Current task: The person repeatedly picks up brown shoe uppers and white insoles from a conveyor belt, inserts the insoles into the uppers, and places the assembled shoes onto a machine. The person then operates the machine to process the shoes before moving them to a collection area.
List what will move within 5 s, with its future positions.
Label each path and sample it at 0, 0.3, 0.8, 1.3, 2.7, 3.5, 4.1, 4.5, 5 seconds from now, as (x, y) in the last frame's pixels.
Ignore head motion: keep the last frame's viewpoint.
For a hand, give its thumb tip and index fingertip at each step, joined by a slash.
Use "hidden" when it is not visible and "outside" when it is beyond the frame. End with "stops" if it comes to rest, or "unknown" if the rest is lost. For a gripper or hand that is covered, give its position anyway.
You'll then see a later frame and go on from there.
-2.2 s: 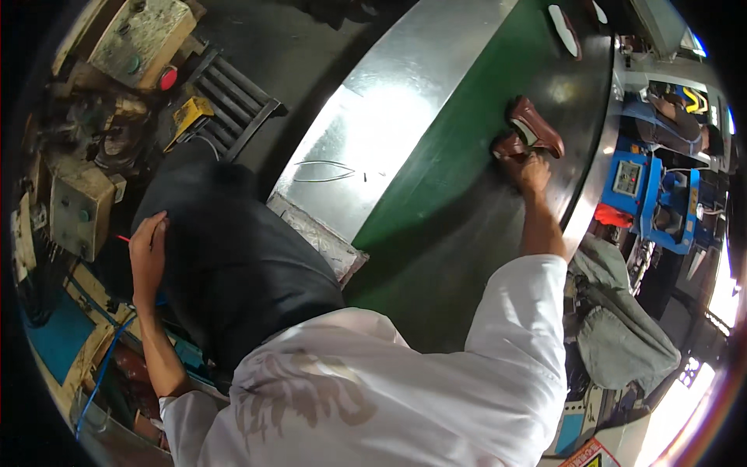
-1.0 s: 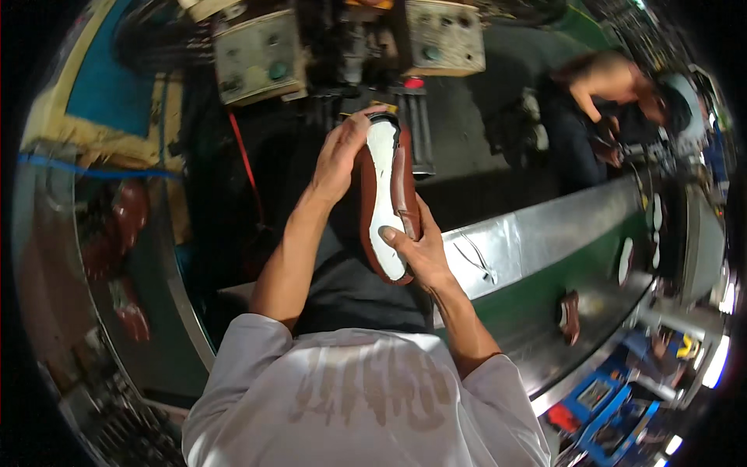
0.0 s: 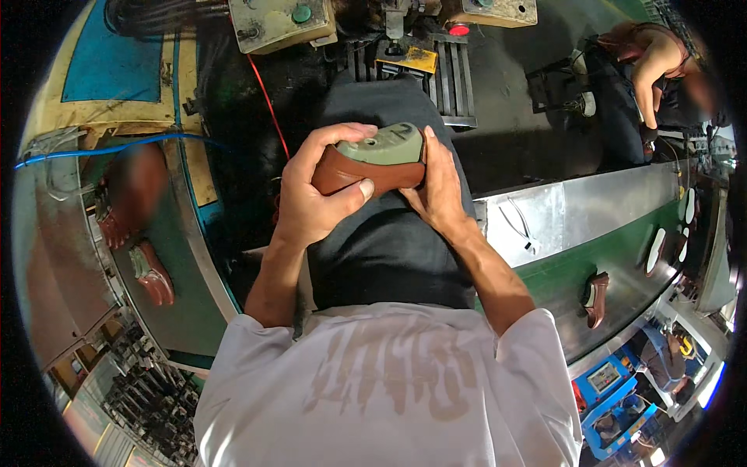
brown shoe with white insole: outside outside outside outside (321, 108) (338, 42) (254, 152) (161, 254) (165, 281)
brown shoe with white insole: (369, 161) (361, 129) (344, 143) (478, 67) outside outside hidden hidden hidden
left hand: (367, 185)/(362, 134) (333, 139)/(330, 76) (306, 105)/(311, 102) outside (339, 141)/(324, 111) (348, 92)/(368, 75) (295, 157)/(298, 129) (195, 244)/(168, 242) (179, 264)/(162, 252)
right hand: (401, 184)/(429, 128) (399, 177)/(421, 101) (383, 200)/(345, 177) (467, 142)/(475, 96) outside unknown

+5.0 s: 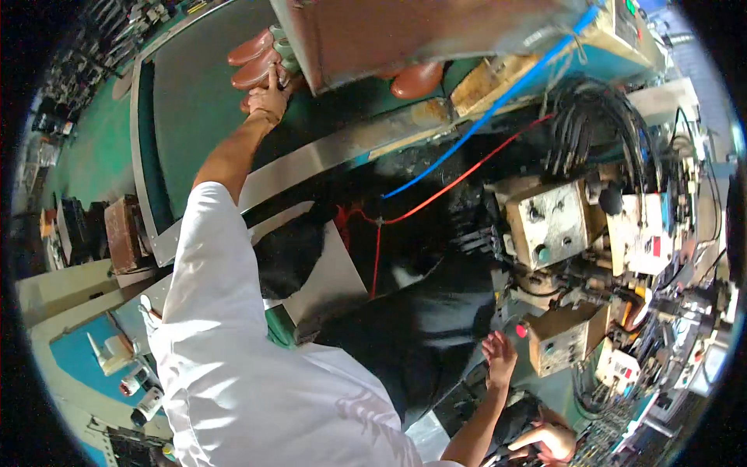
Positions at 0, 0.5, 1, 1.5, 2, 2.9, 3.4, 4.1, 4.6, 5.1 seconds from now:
brown shoe with white insole: (268, 98) (261, 70) hidden hidden hidden (265, 62) stops
brown shoe with white insole: outside outside outside outside outside (448, 439) (473, 386) (492, 377) (482, 374) (473, 356)
left hand: (270, 95)/(285, 70) (262, 78)/(276, 55) (307, 74)/(318, 59) (447, 252)/(449, 250) (479, 334)/(477, 336) (476, 405)/(464, 410) (504, 360)/(516, 347) (474, 400)/(521, 364) (471, 390)/(504, 370) (482, 360)/(503, 346)
right hand: (497, 337)/(496, 330) (492, 377)/(483, 373) (394, 422)/(393, 420) (339, 457)/(337, 466) (352, 465)/outside (412, 436)/(422, 432) (446, 387)/(461, 367) (442, 366)/(491, 377) (435, 364)/(482, 375) (439, 361)/(485, 362)

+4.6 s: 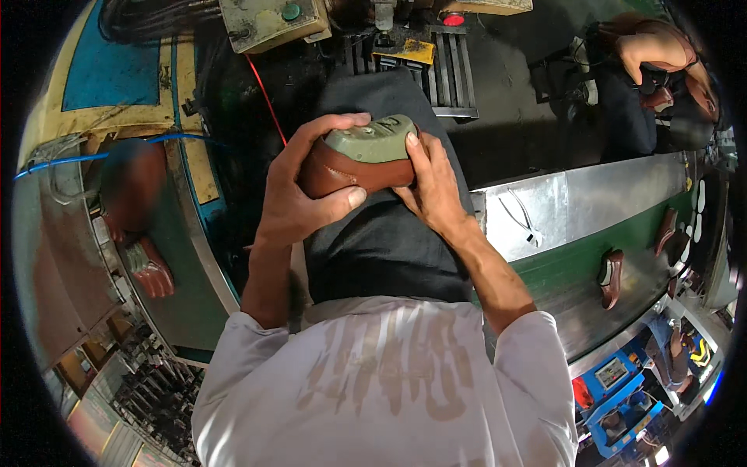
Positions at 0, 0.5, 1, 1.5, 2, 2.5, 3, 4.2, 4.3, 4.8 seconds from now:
brown shoe with white insole: hidden hidden hidden hidden outside (294, 118) (310, 109) (160, 257) (165, 266) (153, 280)
brown shoe with white insole: (360, 158) (350, 153) (329, 137) (476, 45) outside outside hidden hidden hidden hidden
left hand: (359, 197)/(351, 120) (333, 154)/(329, 108) (300, 109)/(297, 101) outside (291, 13)/outside (322, 143)/(300, 109) (329, 140)/(305, 107) (197, 257)/(170, 251) (193, 260)/(176, 246) (179, 264)/(166, 246)
right hand: (395, 183)/(403, 136) (394, 177)/(386, 124) (374, 197)/(331, 167) (469, 121)/(472, 74) outside outside unknown

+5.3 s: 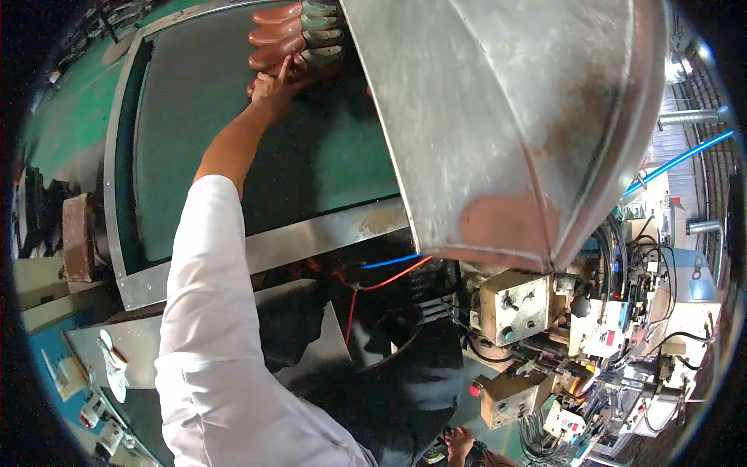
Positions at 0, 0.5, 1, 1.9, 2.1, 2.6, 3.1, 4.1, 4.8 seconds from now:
brown shoe with white insole: (292, 77) (291, 67) hidden hidden hidden hidden (304, 67) stops
brown shoe with white insole: outside outside outside outside outside outside (423, 459) (442, 436) (436, 424)
left hand: (284, 91)/(304, 74) (295, 72)/(308, 51) (310, 138)/(320, 123) (446, 391)/(442, 398) (449, 419)/(446, 423) (416, 445)/(413, 450) (473, 451)/(467, 453) (442, 451)/(469, 447) (461, 408)/(457, 389)
right hand: (456, 429)/(458, 425) (441, 444)/(436, 445) outside outside outside outside outside/(418, 458) (414, 428)/(452, 444) (405, 447)/(434, 438)

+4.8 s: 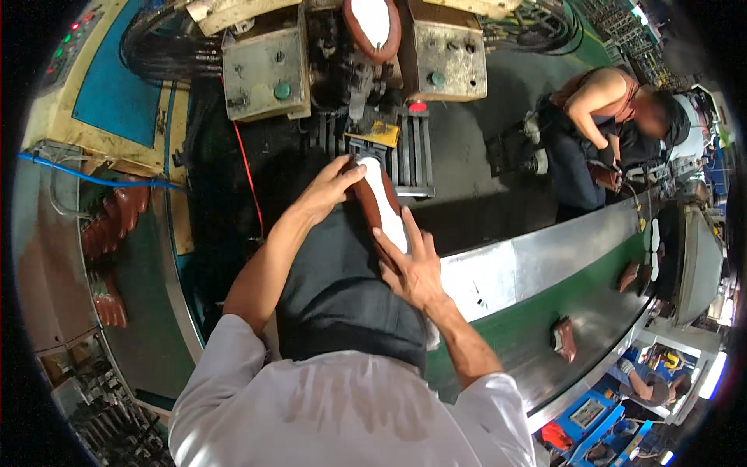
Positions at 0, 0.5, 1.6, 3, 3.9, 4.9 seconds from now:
brown shoe with white insole: (372, 23) outside (276, 184) (239, 183) (130, 319) hidden
brown shoe with white insole: (379, 208) (437, 70) outside outside stops
left hand: (360, 168)/(348, 160) outside (289, 209)/(276, 185) (258, 209)/(260, 180) (155, 309)/(146, 291) (142, 278)/(134, 273)
right hand: (391, 267)/(377, 231) (430, 146)/(434, 94) (351, 1)/outside (287, 206)/(298, 177) (414, 180)/(417, 181) (486, 287)/(485, 283)

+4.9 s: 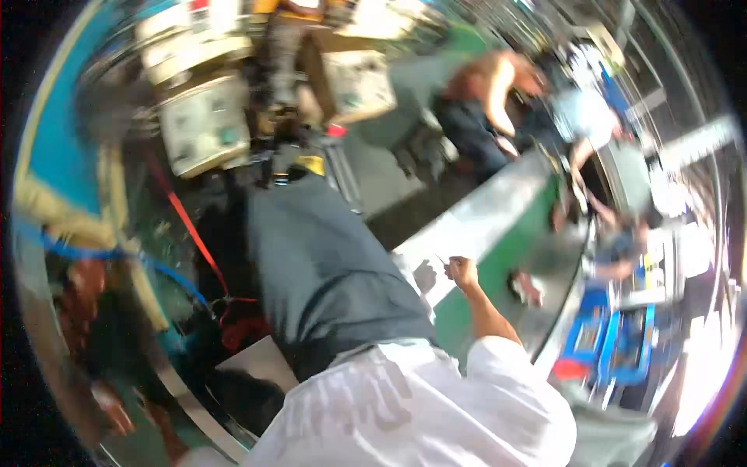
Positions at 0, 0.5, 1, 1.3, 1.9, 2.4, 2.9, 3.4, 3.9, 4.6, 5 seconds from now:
brown shoe with white insole: (313, 13) (313, 13) (313, 13) (313, 13) (313, 13) (313, 13) (313, 13) (313, 13) (313, 13) (313, 13) (308, 62)
brown shoe with white insole: (525, 288) (525, 288) (537, 289) (525, 308) (504, 292) (378, 216) (341, 224) (334, 227) (298, 236) (388, 131) (355, 36)
left hand: (126, 369)/(117, 364) (168, 283)/(168, 276) (318, 213)/(326, 211) (357, 213)/(365, 211) (443, 243)/(444, 237) (341, 165)/(341, 157) (342, 255)/(326, 201) (322, 238)/(313, 204) (263, 223)/(253, 216) (293, 59)/(277, 63) (311, 62)/(300, 56)
right hand: (456, 267)/(454, 265) (505, 332)/(518, 331) (514, 300)/(527, 295) (506, 313)/(510, 320) (466, 336)/(477, 322) (378, 258)/(381, 216) (353, 257)/(362, 206) (348, 255)/(355, 205) (340, 279)/(304, 255) (386, 216)/(382, 181) (357, 91)/(352, 55)

